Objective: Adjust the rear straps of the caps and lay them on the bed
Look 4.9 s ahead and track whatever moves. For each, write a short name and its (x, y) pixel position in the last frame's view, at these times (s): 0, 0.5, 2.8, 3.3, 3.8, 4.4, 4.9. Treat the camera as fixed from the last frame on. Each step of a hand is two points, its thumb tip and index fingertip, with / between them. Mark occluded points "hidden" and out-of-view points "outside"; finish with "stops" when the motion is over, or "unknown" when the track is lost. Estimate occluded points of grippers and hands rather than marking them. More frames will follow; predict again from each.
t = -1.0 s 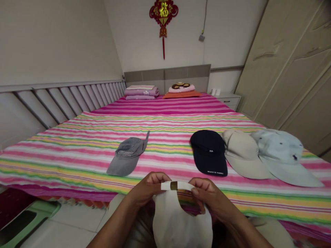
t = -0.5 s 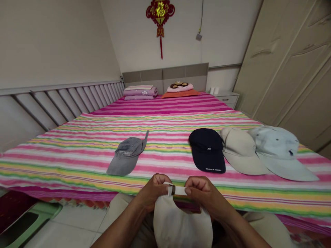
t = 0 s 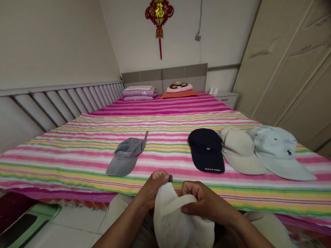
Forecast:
white CK cap: (181, 223) (181, 205) (129, 168) stops
navy cap: (206, 148) (206, 148) (176, 188) (177, 213) (177, 221) (181, 222) (180, 216)
left hand: (169, 175)/(166, 181) (155, 211)/(161, 201) (155, 166)/(159, 166) (163, 188)/(172, 180) (176, 183)/(178, 184) (164, 174)/(166, 177) (165, 178)/(169, 184)
right hand: (182, 210)/(187, 201) (191, 175)/(196, 174) (208, 206)/(198, 208) (188, 180)/(189, 184) (185, 183)/(188, 187) (198, 167)/(200, 176) (187, 198)/(192, 194)

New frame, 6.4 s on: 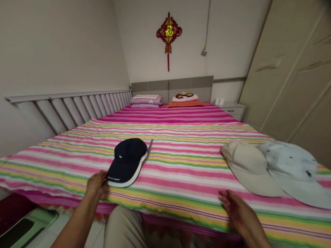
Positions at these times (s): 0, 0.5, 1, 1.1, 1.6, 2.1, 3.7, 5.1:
beige cap: (250, 166) (249, 162) (194, 184) (191, 195) (192, 244) (188, 244) (190, 224) (126, 158)
left hand: (107, 172)/(104, 170) (136, 200)/(133, 194) (164, 164)/(172, 164) (166, 168)/(169, 164) (178, 210)/(189, 201) (185, 202)/(188, 203) (155, 229)/(164, 217) (109, 173)/(110, 169)
right hand: (226, 192)/(228, 191) (255, 182)/(264, 183) (207, 226)/(203, 220) outside/(201, 246) (195, 199)/(196, 210) (191, 197)/(195, 206) (205, 186)/(197, 187) (222, 197)/(217, 200)

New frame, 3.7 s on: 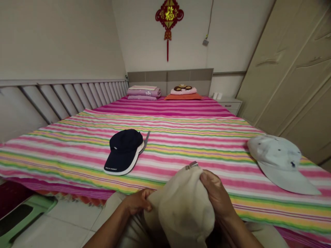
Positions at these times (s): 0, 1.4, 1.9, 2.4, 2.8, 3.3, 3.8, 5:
beige cap: (184, 205) (125, 145) (126, 150) stops
light blue cap: (280, 161) (280, 161) (280, 161) (260, 151) (195, 172) (181, 208) (176, 224) (179, 224)
left hand: (151, 211)/(160, 201) (107, 163)/(107, 158) unknown
right hand: (200, 173)/(192, 174) (214, 184)/(209, 187) unknown

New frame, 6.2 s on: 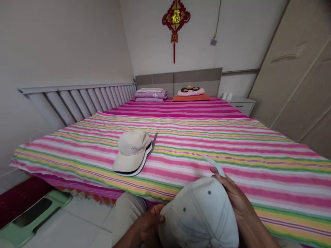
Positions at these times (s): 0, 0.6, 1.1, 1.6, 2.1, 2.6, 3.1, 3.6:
light blue cap: (201, 215) (133, 124) (127, 142) (127, 145) (127, 148) (131, 147) (131, 145) (132, 143)
left hand: (164, 218)/(168, 213) (117, 130)/(118, 124) (113, 151)/(116, 146) unknown
right hand: (214, 174)/(212, 168) (223, 180)/(224, 178) (222, 182)/(222, 180) (222, 183)/(222, 181) stops

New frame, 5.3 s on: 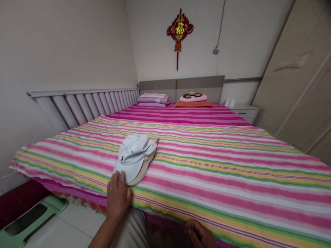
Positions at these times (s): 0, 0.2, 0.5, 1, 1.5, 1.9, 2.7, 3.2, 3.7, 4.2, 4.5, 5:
light blue cap: (133, 156) (133, 156) (133, 156) (133, 156) (133, 156) (133, 156) (132, 156) (129, 152) (151, 144) (198, 197) (198, 208) (191, 207)
left hand: (127, 185)/(122, 172) (157, 216)/(161, 210) (169, 237)/(175, 240) (169, 208)/(170, 216) (165, 165)/(166, 184) (167, 169)/(165, 185) (121, 183)/(120, 186) (115, 170)/(113, 168) (152, 190)/(148, 177) (172, 219)/(183, 212) (173, 200)/(189, 207) (164, 182)/(174, 183)

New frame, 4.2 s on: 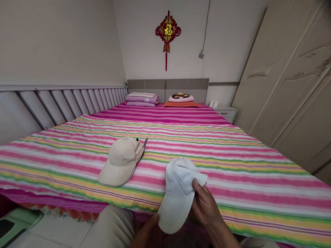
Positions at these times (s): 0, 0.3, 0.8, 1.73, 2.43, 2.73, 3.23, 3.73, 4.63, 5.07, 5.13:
light blue cap: (181, 189) (181, 200) (175, 199) (183, 220) (181, 223) (179, 230) (177, 236) (168, 243) (175, 247) (172, 247) (172, 246)
left hand: (159, 214)/(169, 206) (160, 196)/(174, 201) (151, 179)/(161, 179) unknown
right hand: (193, 178)/(188, 168) (195, 186)/(189, 182) (192, 189)/(186, 180) (217, 206)/(210, 196) (213, 211)/(202, 201) (216, 211)/(197, 205) (218, 210)/(212, 211) (226, 213)/(218, 211) (186, 194)/(193, 204) (192, 184)/(192, 197) (192, 185)/(192, 199)

